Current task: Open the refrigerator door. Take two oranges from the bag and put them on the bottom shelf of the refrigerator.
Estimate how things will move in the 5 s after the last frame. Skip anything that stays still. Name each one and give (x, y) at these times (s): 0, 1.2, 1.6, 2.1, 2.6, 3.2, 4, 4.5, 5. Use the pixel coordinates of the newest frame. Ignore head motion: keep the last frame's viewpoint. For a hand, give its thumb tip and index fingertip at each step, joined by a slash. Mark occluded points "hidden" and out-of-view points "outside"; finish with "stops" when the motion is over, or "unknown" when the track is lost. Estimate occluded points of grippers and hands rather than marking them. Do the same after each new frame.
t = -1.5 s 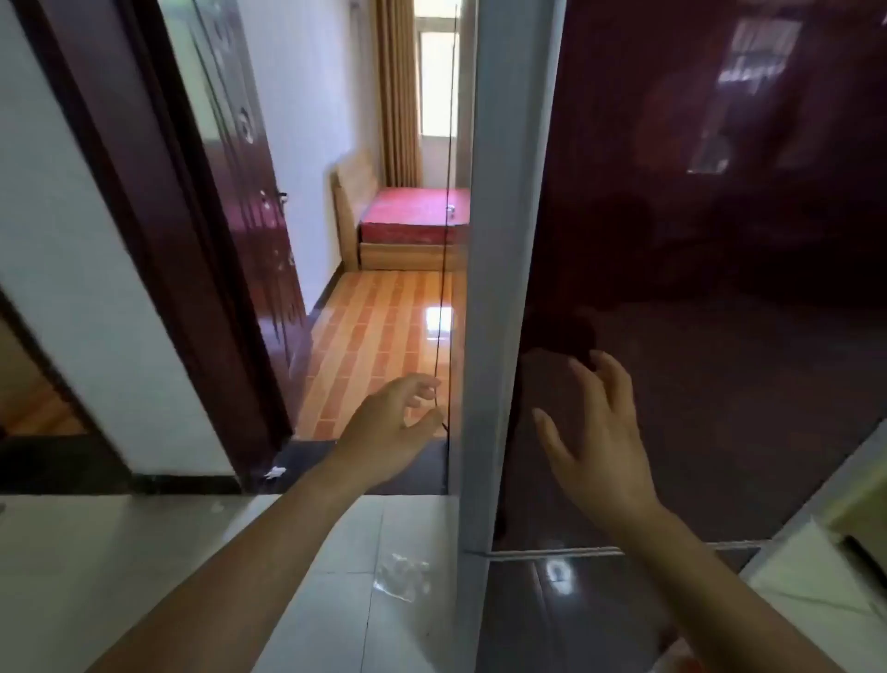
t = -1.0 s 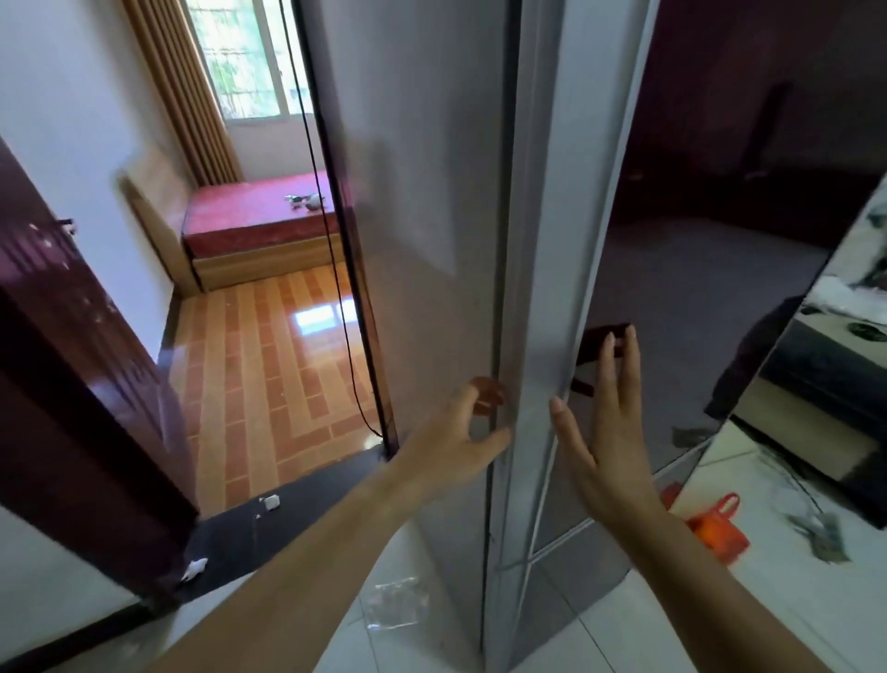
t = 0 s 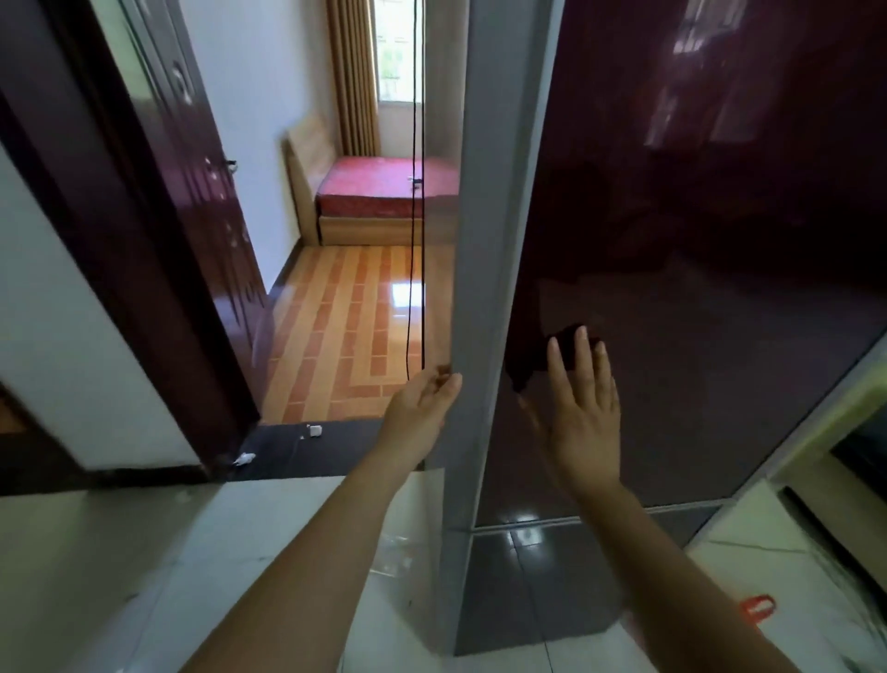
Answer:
maroon upper refrigerator door: (665, 257) outside hidden hidden hidden hidden hidden hidden hidden
left hand: (457, 373)/(461, 371) outside outside outside outside unknown
right hand: (523, 395)/(555, 340) outside unknown

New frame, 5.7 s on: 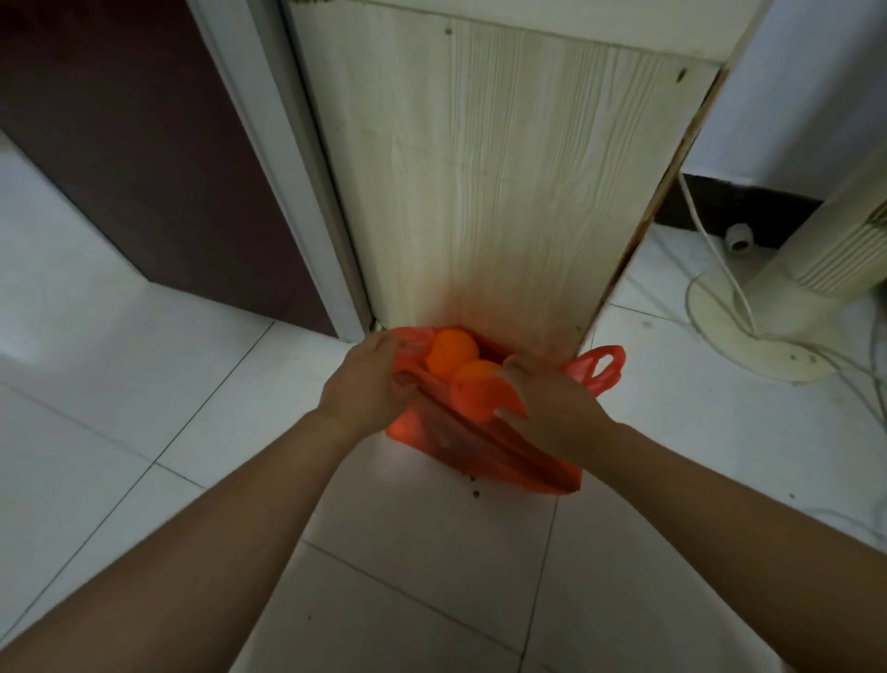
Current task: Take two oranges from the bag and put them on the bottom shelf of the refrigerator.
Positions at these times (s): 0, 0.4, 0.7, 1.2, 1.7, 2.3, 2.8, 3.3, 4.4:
red plastic bag: (478, 427) (478, 427) (473, 429) (450, 449) (464, 459) (479, 460) (472, 463) (485, 453) (480, 463)
orange: (478, 389) (478, 389) (478, 389) (478, 389) (478, 389) (482, 412) (488, 410) (527, 392) (484, 367)
left hand: (414, 384)/(410, 344) (420, 374)/(417, 361) (391, 339)/(377, 352) (394, 362)/(386, 342) (389, 397)/(429, 351) (416, 447)/(424, 402) (432, 357)/(443, 334) (442, 413)/(439, 403) (413, 410)/(423, 405)
right hand: (491, 406)/(486, 365) (492, 413)/(486, 371) (495, 414)/(497, 370) (504, 441)/(505, 432) (499, 489)/(493, 481) (469, 412)/(474, 355) (497, 425)/(485, 367) (522, 410)/(532, 353) (472, 380)/(494, 335)

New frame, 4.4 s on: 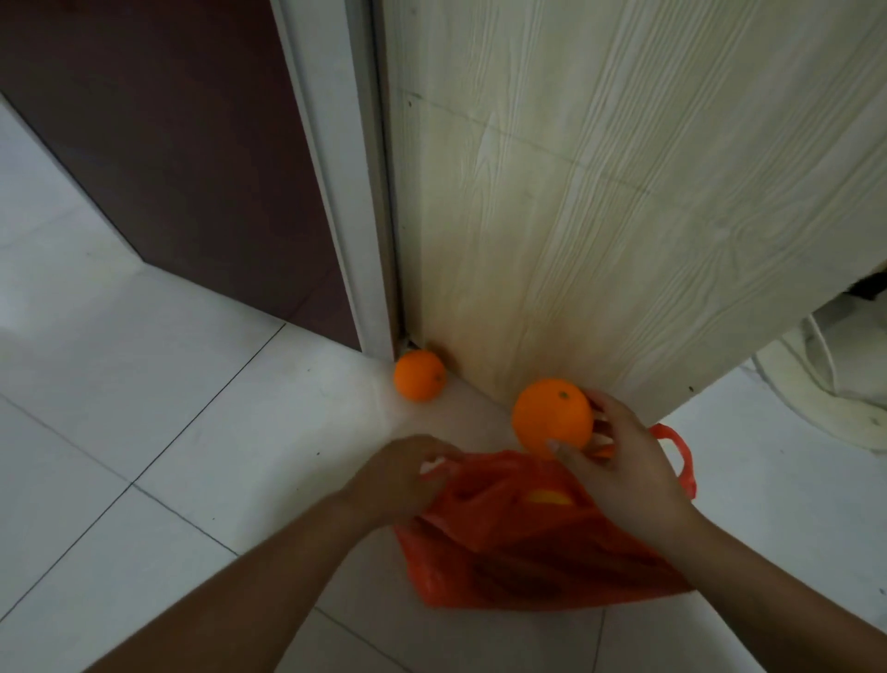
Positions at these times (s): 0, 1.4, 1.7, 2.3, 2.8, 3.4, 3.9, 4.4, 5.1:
red plastic bag: (534, 534) (499, 460) stops
left hand: (459, 464)/(467, 454) (448, 388)/(399, 277) unknown
right hand: (547, 440)/(573, 382) (646, 474)/(666, 340) unknown

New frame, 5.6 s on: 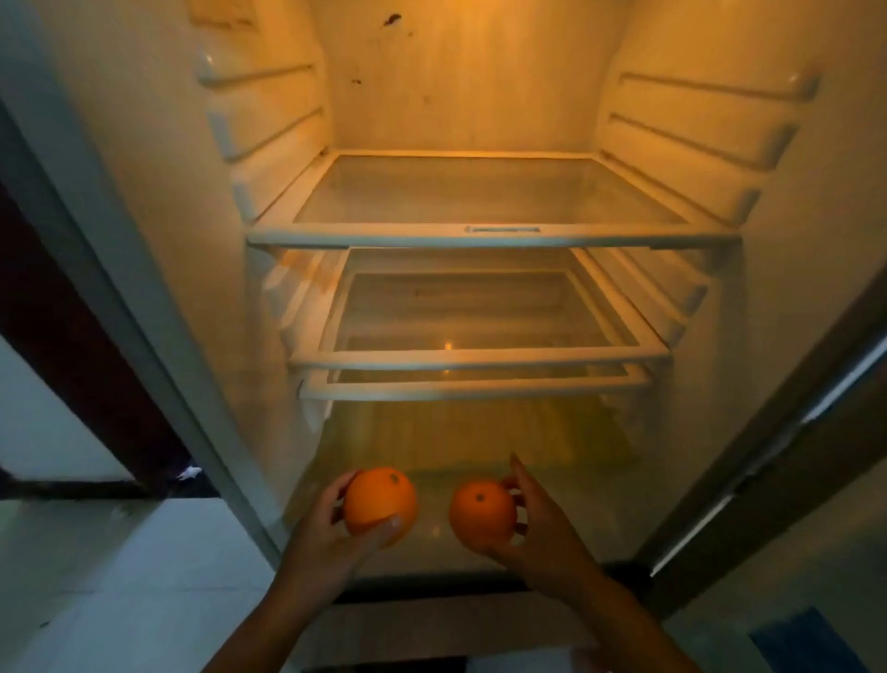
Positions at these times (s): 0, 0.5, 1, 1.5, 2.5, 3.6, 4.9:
orange: (482, 515) (503, 492) (507, 520) (507, 613) (475, 455) (450, 436) (433, 437)
orange: (380, 504) (420, 460) (412, 477) (386, 507) (416, 456) (405, 441) (387, 435)
translucent crisper drawer: (464, 441) (464, 441) (487, 432) (482, 471) (472, 480) stops
left hand: (402, 512)/(363, 464) (437, 474)/(404, 426) (439, 486)/(394, 443) (404, 536)/(372, 466) (435, 462)/(407, 444) (423, 452)/(394, 427) (399, 480)/(394, 446)
right hand: (469, 551)/(511, 452) (487, 524)/(518, 439) (492, 547)/(519, 464) (493, 637)/(530, 533) (471, 479)/(484, 432) (439, 454)/(465, 417) (451, 487)/(458, 466)

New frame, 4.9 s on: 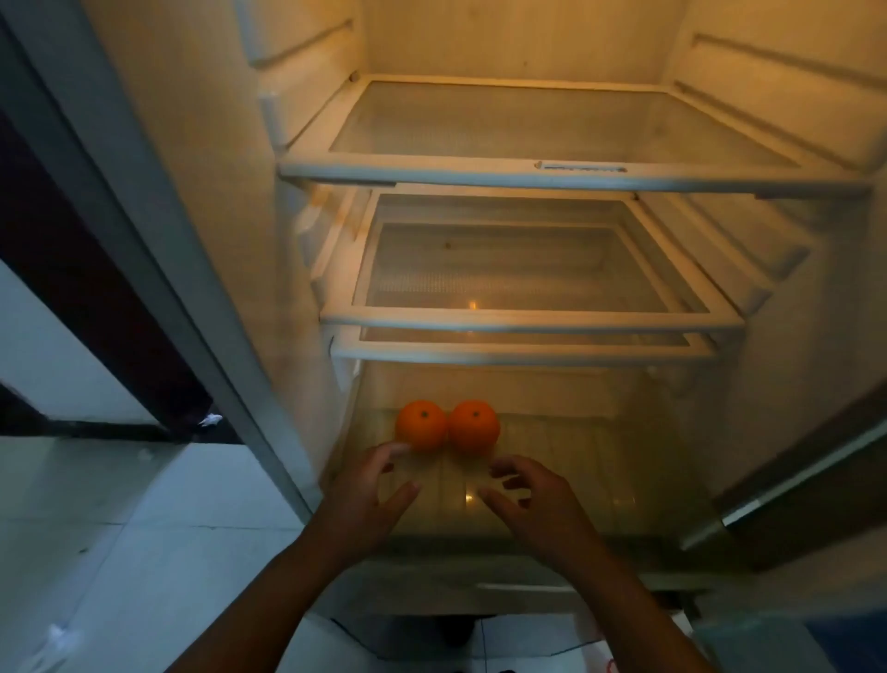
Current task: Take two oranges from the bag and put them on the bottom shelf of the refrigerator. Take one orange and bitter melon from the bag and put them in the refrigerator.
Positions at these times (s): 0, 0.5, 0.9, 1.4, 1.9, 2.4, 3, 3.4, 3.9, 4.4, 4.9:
left hand: (420, 478)/(414, 438) (321, 649)/(336, 589) outside unknown
right hand: (478, 486)/(484, 462) outside/(445, 654) outside unknown

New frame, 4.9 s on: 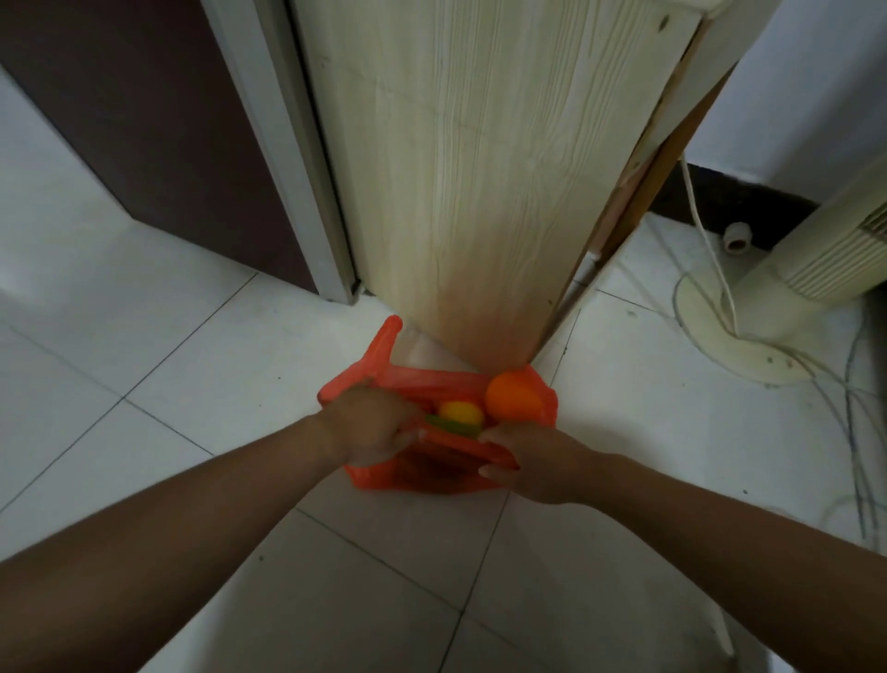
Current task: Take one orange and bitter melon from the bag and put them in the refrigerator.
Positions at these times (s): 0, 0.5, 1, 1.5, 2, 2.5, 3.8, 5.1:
orange: (516, 397) (516, 397) (499, 396) (510, 392) (507, 389) (448, 364) (366, 416) (334, 415)
green bitter melon: (455, 426) (455, 426) (455, 426) (455, 426) (455, 426) (455, 426) (455, 426) (373, 423)
left hand: (425, 432)/(433, 418) (357, 445)/(353, 447) (394, 412)/(394, 418) (435, 417)/(441, 407) (433, 415)/(433, 406) (462, 356)/(457, 348) (381, 430)/(370, 382) (345, 438)/(339, 382)
right hand: (479, 470)/(478, 451) (459, 416)/(456, 410) (514, 389)/(512, 367) (506, 391)/(519, 362) (497, 395)/(513, 358) (450, 393)/(456, 324) (491, 412)/(487, 405) (427, 417)/(429, 407)

